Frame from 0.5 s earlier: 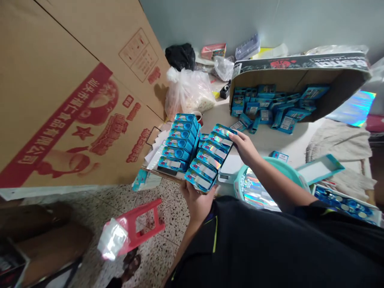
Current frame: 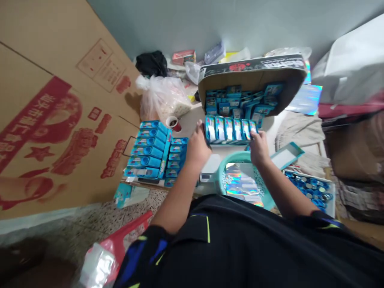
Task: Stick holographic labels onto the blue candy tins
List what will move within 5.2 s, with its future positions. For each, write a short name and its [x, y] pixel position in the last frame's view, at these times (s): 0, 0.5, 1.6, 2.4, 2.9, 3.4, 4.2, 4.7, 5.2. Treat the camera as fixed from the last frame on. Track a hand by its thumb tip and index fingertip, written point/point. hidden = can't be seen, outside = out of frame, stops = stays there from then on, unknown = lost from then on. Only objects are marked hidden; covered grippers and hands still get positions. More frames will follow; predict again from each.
display card of blue candy tins: [231, 130] [228, 128] [229, 140] stops
holographic label sheet: [243, 184] [243, 184] [243, 180] [255, 187] [250, 179] [257, 188] [253, 189] stops
small holographic label: hidden hidden hidden hidden hidden [190, 190] [180, 188] [178, 190] [183, 183]
left hand: [208, 143]/[204, 120] [226, 130]/[218, 124] unknown
right hand: [253, 131]/[255, 135] [241, 130]/[242, 132] [256, 186]/[255, 183] [265, 185]/[258, 182] [269, 182]/[261, 176] [271, 179]/[271, 177] [187, 181]/[190, 177] [185, 187]/[195, 182] [189, 177]/[197, 178]

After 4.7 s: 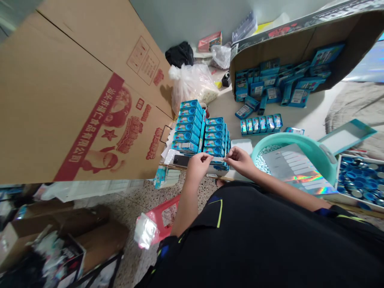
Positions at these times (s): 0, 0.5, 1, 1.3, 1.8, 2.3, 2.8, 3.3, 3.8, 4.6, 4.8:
holographic label sheet: [296, 170] [296, 170] [294, 162] [290, 165] [290, 167] [302, 170] [299, 170] [298, 171] [301, 167] [301, 163] [295, 161]
small holographic label: hidden hidden hidden hidden hidden hidden hidden hidden hidden [322, 166] [339, 171]
left hand: [213, 156]/[212, 160] [215, 154]/[209, 156] [247, 178]/[247, 178] [255, 180]/[253, 179] [261, 179]/[259, 178] [286, 174]/[286, 170] [306, 173]/[315, 169] [300, 172]/[311, 169] [307, 167]/[312, 166] [305, 164]/[316, 162] [304, 165]/[309, 165]
right hand: [223, 158]/[231, 157] [223, 153]/[230, 156] [320, 170]/[319, 169] [316, 173]/[313, 174] [300, 171]/[307, 179] [342, 172]/[328, 166] [342, 171]/[349, 163] [336, 168]/[348, 161] [342, 170]/[349, 165] [326, 172]/[338, 165] [342, 169]/[353, 167]

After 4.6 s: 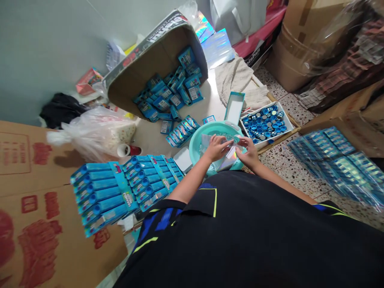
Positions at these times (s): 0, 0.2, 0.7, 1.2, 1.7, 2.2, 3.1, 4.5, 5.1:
holographic label sheet: [221, 153] [219, 152] [219, 152] [219, 152] [219, 152] [219, 152] [213, 155] [215, 158] [209, 170]
small holographic label: [235, 144] [240, 143] [217, 155] [164, 190] [137, 209] [153, 197] hidden hidden hidden
left hand: [228, 148]/[232, 142] [228, 149]/[231, 146] [223, 160]/[219, 150] [165, 192]/[168, 191] [137, 210]/[138, 206] [149, 199]/[149, 196] [165, 204]/[167, 202] [190, 188]/[196, 183] [212, 168]/[215, 157]
right hand: [236, 148]/[239, 139] [240, 142]/[244, 136] [220, 156]/[218, 157] [175, 199]/[167, 183] [147, 213]/[141, 203] [154, 196]/[152, 187] [219, 142]/[219, 140] [228, 156]/[230, 154] [213, 167]/[214, 160]

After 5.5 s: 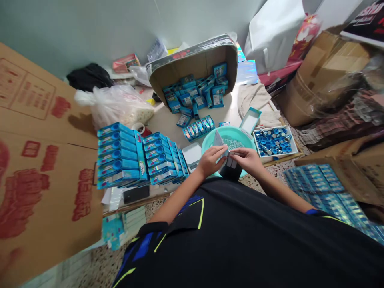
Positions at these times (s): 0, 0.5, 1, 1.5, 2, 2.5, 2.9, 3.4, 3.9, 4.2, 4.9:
holographic label sheet: [227, 158] [227, 158] [227, 161] [227, 156] [227, 156] [227, 156] [227, 156] [227, 158] [195, 168] [188, 174] [200, 204]
small holographic label: hidden hidden [190, 159] [165, 157] [163, 161] [164, 161] hidden hidden hidden hidden hidden
left hand: [225, 158]/[229, 149] [226, 165]/[229, 159] [185, 162]/[182, 165] [162, 158]/[158, 161] [157, 163]/[152, 160] [157, 167]/[157, 160] [156, 162]/[160, 157] [164, 158]/[171, 157] [204, 162]/[205, 145] [203, 154]/[204, 152] [219, 172]/[232, 170]
right hand: [229, 156]/[228, 154] [231, 155]/[229, 153] [227, 152]/[226, 144] [165, 156]/[167, 153] [166, 159]/[170, 156] [165, 159]/[171, 156] [208, 152]/[207, 151] [241, 155]/[239, 150] [211, 155]/[210, 157] [224, 170]/[228, 173] [215, 189]/[227, 191]

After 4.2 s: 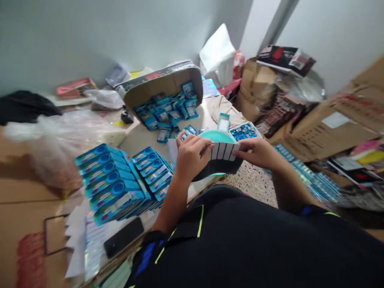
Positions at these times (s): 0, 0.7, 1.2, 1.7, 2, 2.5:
holographic label sheet: [215, 157] [236, 171] [224, 167] [216, 150] [215, 153] [215, 153]
small holographic label: hidden hidden hidden [186, 163] [170, 162] [159, 167]
left hand: [213, 145]/[212, 145] [231, 155]/[241, 149] [232, 170]/[233, 160] [184, 157]/[179, 160] [158, 158]/[157, 163] [152, 164]/[154, 167]
right hand: [233, 153]/[235, 157] [238, 162]/[242, 167] [234, 152]/[228, 153] [232, 147]/[237, 141] [185, 158]/[180, 153] [163, 164]/[164, 162]

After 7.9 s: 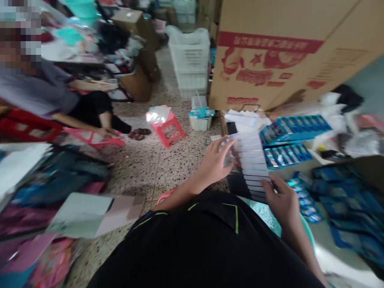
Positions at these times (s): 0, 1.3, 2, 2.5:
holographic label sheet: [250, 164] [213, 131] [231, 142] [271, 162]
right hand: [263, 181]/[260, 178] [244, 142]/[240, 138] [259, 159]/[254, 148] unknown

